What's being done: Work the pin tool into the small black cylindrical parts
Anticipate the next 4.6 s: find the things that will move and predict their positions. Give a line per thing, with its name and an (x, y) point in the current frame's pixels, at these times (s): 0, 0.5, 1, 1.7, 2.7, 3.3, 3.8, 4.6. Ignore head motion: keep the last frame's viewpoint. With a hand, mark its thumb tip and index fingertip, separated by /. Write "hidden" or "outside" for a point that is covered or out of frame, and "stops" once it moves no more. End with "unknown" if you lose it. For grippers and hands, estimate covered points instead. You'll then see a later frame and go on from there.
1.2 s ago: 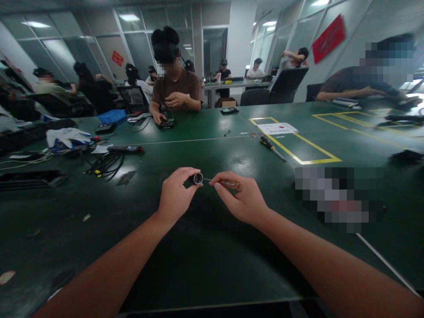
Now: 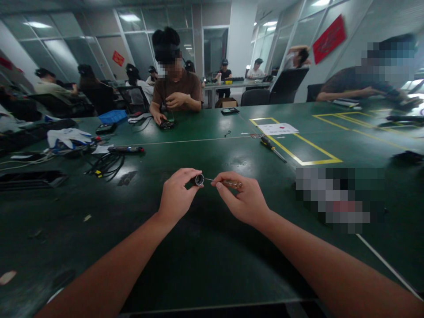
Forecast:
thin pin tool with clear amber handle: (225, 183) (217, 192) (224, 177) (224, 178) (226, 179) (224, 179) (219, 182) (217, 185)
right hand: (219, 184)/(214, 184) (212, 193)/(204, 192) (218, 179)/(216, 179) (218, 179)/(217, 179) (221, 176)/(219, 177) (217, 180)/(212, 177) (216, 182)/(209, 178) (213, 187)/(206, 183)

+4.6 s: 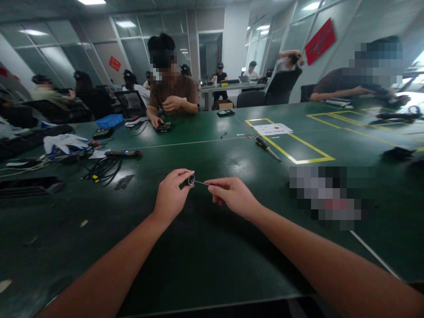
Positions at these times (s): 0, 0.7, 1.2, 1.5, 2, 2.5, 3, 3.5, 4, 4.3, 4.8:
small black cylindrical part with silver rim: (190, 180) (189, 178) (185, 177) (187, 179) (188, 181) (190, 184) (193, 185) stops
thin pin tool with clear amber handle: (213, 186) (210, 187) (206, 190) (208, 190) (209, 190) (213, 187) (216, 179) (217, 177) (217, 180) stops
left hand: (191, 183)/(195, 172) (191, 180)/(194, 169) (186, 177)/(191, 167) (188, 179)/(193, 170) (189, 180)/(195, 172) (190, 182)/(199, 176) (193, 187)/(200, 177) (196, 189)/(202, 178) stops
right hand: (209, 188)/(202, 184) (208, 189)/(201, 187) (205, 194)/(199, 195) (206, 193)/(201, 197) (207, 191)/(202, 196) (208, 189)/(205, 187) (211, 177)/(207, 176) (214, 174)/(212, 176) (212, 180)/(208, 180) (210, 184)/(207, 185) (213, 180)/(210, 181)

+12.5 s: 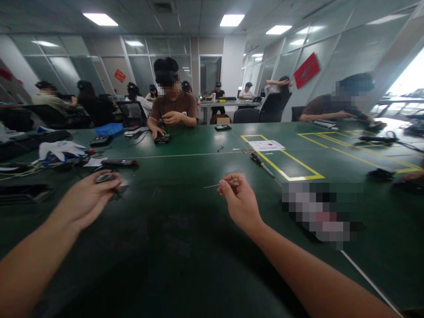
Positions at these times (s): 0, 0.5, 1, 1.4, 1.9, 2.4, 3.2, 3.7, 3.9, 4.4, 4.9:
small black cylindrical part with silver rim: (106, 178) (202, 198) (204, 206) (201, 203) (192, 195) (194, 195) (193, 196) (195, 199) (195, 199) stops
thin pin tool with clear amber handle: (223, 184) (234, 186) (228, 191) (221, 198) (217, 194) (217, 195) (220, 188) (217, 196) (217, 196) (214, 192) (219, 191)
left hand: (116, 181)/(114, 173) (213, 207)/(208, 190) (209, 213)/(209, 197) (209, 211)/(207, 196) (200, 201)/(196, 186) (200, 202)/(196, 187) (199, 201)/(196, 187) (200, 203)/(197, 189) (199, 204)/(197, 190) (199, 205)/(198, 192) (200, 207)/(201, 194)
right hand: (221, 181)/(222, 182) (234, 178)/(230, 185) (227, 187)/(225, 188) (216, 198)/(216, 198) (213, 193)/(211, 193) (215, 194)/(213, 194) (223, 180)/(220, 185) (213, 196)/(211, 196) (212, 197)/(211, 194) (214, 194)/(209, 188) (215, 187)/(213, 192)

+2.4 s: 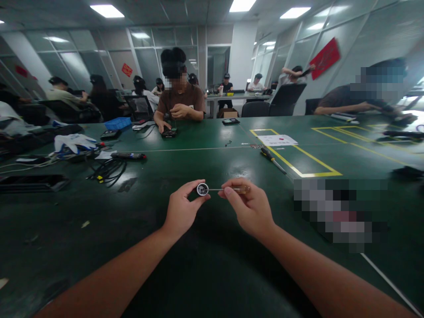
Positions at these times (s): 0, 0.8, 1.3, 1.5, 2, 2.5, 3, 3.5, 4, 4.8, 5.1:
thin pin tool with clear amber handle: (228, 189) (230, 182) (227, 190) (228, 190) (225, 186) (230, 185) (228, 185) (227, 190) (224, 197) (227, 192) (224, 200)
left hand: (208, 195)/(205, 181) (207, 195)/(204, 181) (208, 197)/(205, 183) (208, 197)/(206, 184) (207, 198)/(206, 186) (208, 201)/(210, 188) (205, 197)/(205, 183) (206, 198)/(205, 184) (207, 197)/(205, 185) (208, 199)/(206, 187) (208, 198)/(208, 187)
right hand: (225, 188)/(223, 188) (234, 174)/(231, 179) (224, 190)/(221, 190) (222, 191)/(220, 188) (224, 187)/(219, 182) (226, 181)/(223, 186) (227, 179)/(225, 184) (224, 187)/(221, 190) (218, 196)/(214, 198) (221, 189)/(217, 193) (217, 197)/(211, 200)

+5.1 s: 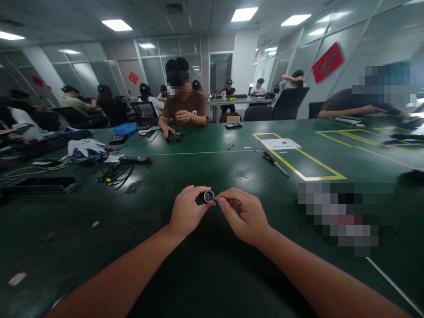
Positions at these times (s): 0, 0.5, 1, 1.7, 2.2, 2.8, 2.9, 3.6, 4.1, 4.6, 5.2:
thin pin tool with clear amber handle: (228, 201) (232, 186) (231, 191) (232, 188) (229, 190) (229, 189) (229, 190) (228, 191) (227, 192) (225, 188) (230, 187)
right hand: (221, 198)/(215, 201) (234, 175)/(229, 184) (228, 186)/(223, 190) (230, 182)/(226, 186) (225, 188)/(224, 188) (227, 185)/(227, 186) (225, 188)/(225, 189) (223, 191)/(223, 187) (232, 189)/(221, 187) (225, 190)/(226, 178) (228, 182)/(225, 186)

